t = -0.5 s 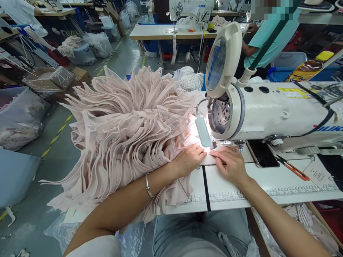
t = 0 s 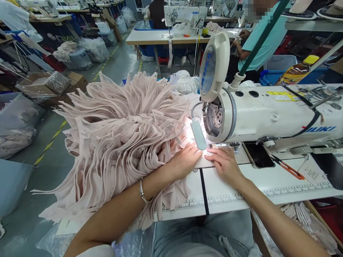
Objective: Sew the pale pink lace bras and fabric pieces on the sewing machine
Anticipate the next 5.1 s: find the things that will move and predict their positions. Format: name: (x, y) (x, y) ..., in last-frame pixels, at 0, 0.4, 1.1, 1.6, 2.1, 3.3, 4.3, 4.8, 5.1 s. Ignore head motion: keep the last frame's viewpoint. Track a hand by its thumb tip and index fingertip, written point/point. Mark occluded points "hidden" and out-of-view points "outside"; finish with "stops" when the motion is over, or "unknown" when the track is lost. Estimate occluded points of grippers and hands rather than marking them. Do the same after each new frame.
pale pink lace bra: (188, 139) (187, 138) (188, 135) (188, 134) (187, 134) (186, 132) (185, 132) hidden hidden
left hand: (197, 156)/(200, 157) (196, 156)/(203, 156) (196, 151)/(201, 151) (196, 149)/(197, 147) (202, 153)/(200, 146) (197, 149)/(200, 146) (194, 145)/(197, 149) (186, 180)/(190, 180) (182, 164)/(189, 159)
right hand: (215, 156)/(206, 159) (215, 156)/(205, 157) (216, 156)/(202, 149) (216, 153)/(207, 147) (215, 153)/(207, 154) (215, 153)/(204, 149) (207, 151)/(204, 149) (204, 163)/(198, 160) (227, 154)/(225, 150)

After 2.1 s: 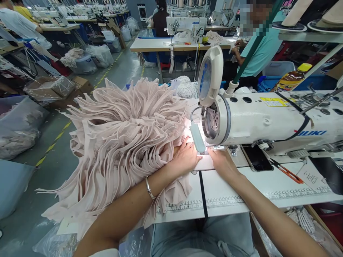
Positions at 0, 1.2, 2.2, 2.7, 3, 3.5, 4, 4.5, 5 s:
pale pink lace bra: hidden hidden hidden (182, 158) (186, 156) (186, 151) (186, 152) (197, 158) (187, 153)
left hand: (201, 156)/(199, 149) (196, 151)/(199, 149) (193, 148)/(196, 152) (185, 182)/(189, 182) (182, 166)/(188, 161) (191, 165)/(190, 167) (190, 170)/(189, 169) (193, 155)/(194, 155) (196, 163)/(201, 158)
right hand: (214, 155)/(207, 157) (214, 156)/(203, 152) (206, 154)/(203, 152) (203, 166)/(197, 163) (225, 157)/(224, 153) (217, 160)/(211, 161) (215, 159)/(211, 161) (224, 158)/(215, 157) (209, 155)/(210, 158)

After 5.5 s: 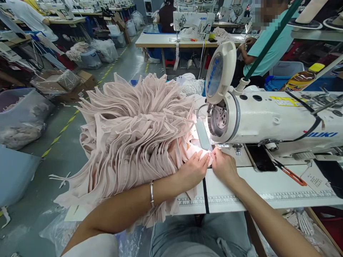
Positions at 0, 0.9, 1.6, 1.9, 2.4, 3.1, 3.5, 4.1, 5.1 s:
pale pink lace bra: (190, 151) (190, 146) (189, 147) (188, 147) (187, 147) (190, 141) (190, 138) (191, 139) (192, 141)
left hand: (201, 165)/(209, 157) (201, 158)/(204, 160) (208, 161)/(210, 159) (206, 160)/(209, 159) (205, 159)/(208, 157) (197, 154)/(198, 159) (201, 153)/(200, 155) (203, 156)/(206, 155) (202, 154)/(204, 154)
right hand: (213, 154)/(212, 157) (210, 158)/(206, 152) (219, 155)/(207, 150) (218, 155)/(207, 149) (215, 153)/(206, 149) (219, 153)/(206, 150) (219, 156)/(206, 150) (216, 155)/(209, 153) (213, 155)/(210, 157)

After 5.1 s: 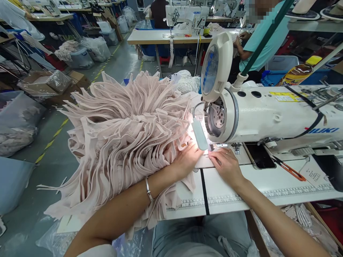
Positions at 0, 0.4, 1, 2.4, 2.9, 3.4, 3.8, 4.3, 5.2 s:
pale pink lace bra: (189, 141) (189, 140) (190, 144) (188, 140) (187, 138) (188, 136) (189, 134) (189, 135) (187, 133)
left hand: (200, 154)/(202, 154) (200, 156)/(204, 152) (202, 158)/(200, 162) (197, 157)/(201, 158) (200, 154)/(203, 156) (200, 148)/(201, 152) (198, 146)/(199, 149) (200, 149)/(199, 148) (201, 151)/(201, 145)
right hand: (211, 154)/(208, 157) (212, 153)/(210, 155) (211, 153)/(210, 159) (215, 157)/(205, 158) (216, 155)/(206, 156) (217, 155)/(204, 151) (216, 154)/(204, 149) (218, 151)/(208, 152) (218, 155)/(206, 149)

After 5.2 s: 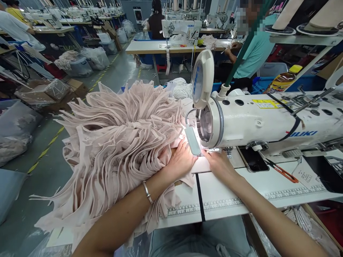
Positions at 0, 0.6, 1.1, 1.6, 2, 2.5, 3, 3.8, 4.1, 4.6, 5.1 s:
left hand: (196, 155)/(196, 150) (194, 155)/(196, 150) (184, 145)/(188, 145) (184, 165)/(188, 165) (183, 158)/(183, 162) (187, 159)/(191, 157) (194, 164)/(198, 158) (193, 165)/(202, 160) (196, 170)/(202, 161) (197, 166)/(202, 162) (199, 165)/(202, 163)

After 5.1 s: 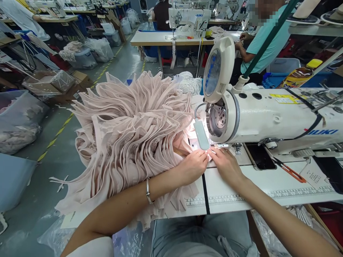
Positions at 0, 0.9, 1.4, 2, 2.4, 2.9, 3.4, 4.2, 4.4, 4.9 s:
pale pink lace bra: (188, 148) (187, 147) (186, 145) (188, 140) (188, 140) (188, 141) (189, 142) (190, 143) (190, 143) (190, 140)
left hand: (205, 160)/(207, 158) (205, 160)/(208, 158) (204, 157)/(208, 155) (197, 154)/(198, 158) (200, 152)/(199, 156) (202, 156)/(204, 156) (199, 156)/(198, 161) (202, 156)/(201, 161) (203, 157)/(200, 162) (198, 156)/(201, 157)
right hand: (216, 155)/(206, 152) (218, 155)/(206, 149) (214, 154)/(205, 152) (219, 155)/(205, 150) (220, 155)/(206, 149) (211, 157)/(207, 157) (212, 153)/(209, 158) (218, 159)/(207, 155) (217, 160)/(205, 158) (217, 158)/(207, 159)

